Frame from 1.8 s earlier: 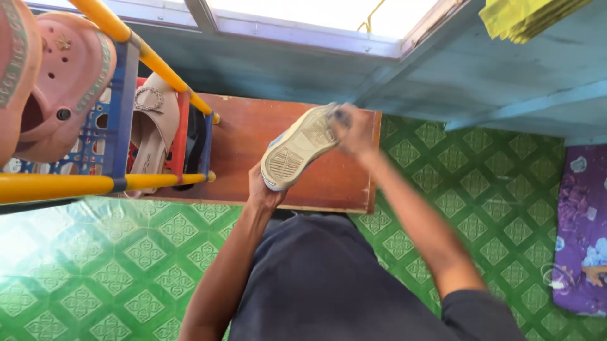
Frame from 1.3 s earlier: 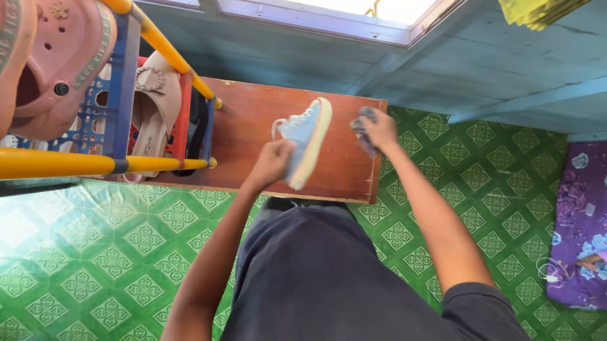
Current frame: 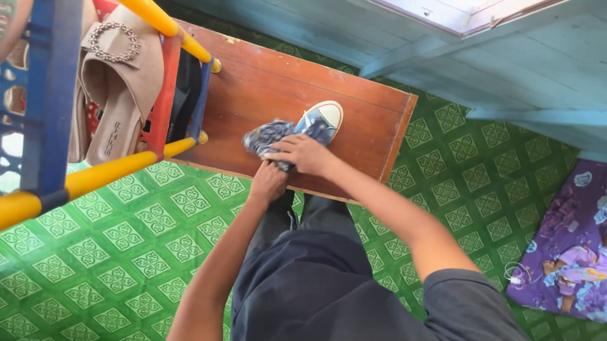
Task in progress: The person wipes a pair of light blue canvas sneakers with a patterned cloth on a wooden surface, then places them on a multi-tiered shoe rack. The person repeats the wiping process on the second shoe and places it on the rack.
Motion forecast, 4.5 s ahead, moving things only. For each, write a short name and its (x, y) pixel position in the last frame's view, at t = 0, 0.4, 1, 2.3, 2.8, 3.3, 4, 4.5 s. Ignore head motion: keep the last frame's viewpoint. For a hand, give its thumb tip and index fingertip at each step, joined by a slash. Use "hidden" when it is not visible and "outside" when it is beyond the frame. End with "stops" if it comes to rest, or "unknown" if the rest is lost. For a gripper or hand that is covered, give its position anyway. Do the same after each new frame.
light blue canvas sneaker: (309, 131) (306, 138) (307, 136) (314, 148) (317, 159) (317, 158) (333, 177) (310, 169)
blue patterned cloth: (270, 139) (346, 114) (349, 137) (319, 115) (354, 153) (354, 166) (357, 162) (347, 156)
left hand: (283, 178)/(287, 169) (279, 145)/(282, 131) (297, 109)/(275, 115) (292, 143)/(302, 136) (282, 159)/(296, 139) (293, 157)/(311, 151) (314, 168)/(316, 180) (259, 166)/(272, 150)
right hand: (294, 161)/(268, 156) (369, 125)/(354, 117) (355, 141)/(354, 136) (326, 111)/(323, 99) (352, 128)/(348, 129) (348, 150)/(348, 146) (354, 180)/(360, 178) (332, 144)/(328, 150)

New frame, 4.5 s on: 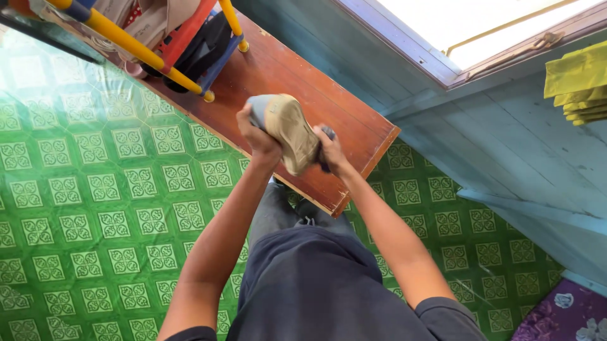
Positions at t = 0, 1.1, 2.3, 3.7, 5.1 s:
light blue canvas sneaker: (286, 131) (283, 135) (276, 149) outside outside
blue patterned cloth: (325, 145) (361, 146) (314, 157) stops
left hand: (245, 107)/(261, 100) (262, 118)/(271, 114) (269, 144)/(269, 137) (54, 216)/outside outside
right hand: (316, 129)/(312, 135) (369, 136)/(373, 132) (333, 122)/(337, 122) (22, 214)/(6, 199) outside

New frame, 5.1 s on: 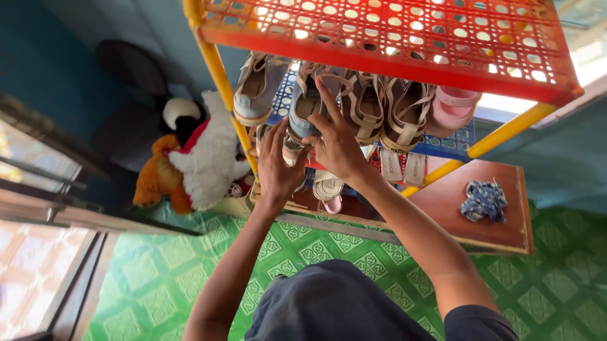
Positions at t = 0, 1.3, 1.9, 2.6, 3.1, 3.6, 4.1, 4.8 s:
light blue canvas sneaker: (307, 104) (311, 98) (309, 97) (318, 92) stops
light blue canvas sneaker: (258, 88) (273, 87) (271, 88) (277, 83) stops
left hand: (306, 149)/(285, 117) (287, 120)/(271, 100) (285, 120)/(267, 101) (284, 146)/(285, 144) (309, 164)/(308, 143) (266, 170)/(267, 148) (265, 167)/(275, 151) (291, 167)/(304, 156)
right hand: (310, 139)/(306, 123) (311, 131)/(318, 118) (306, 129)/(315, 101) (401, 166)/(401, 162) (398, 191)/(408, 174) (424, 199)/(430, 180) (427, 200)/(424, 181) (413, 195)/(406, 181)

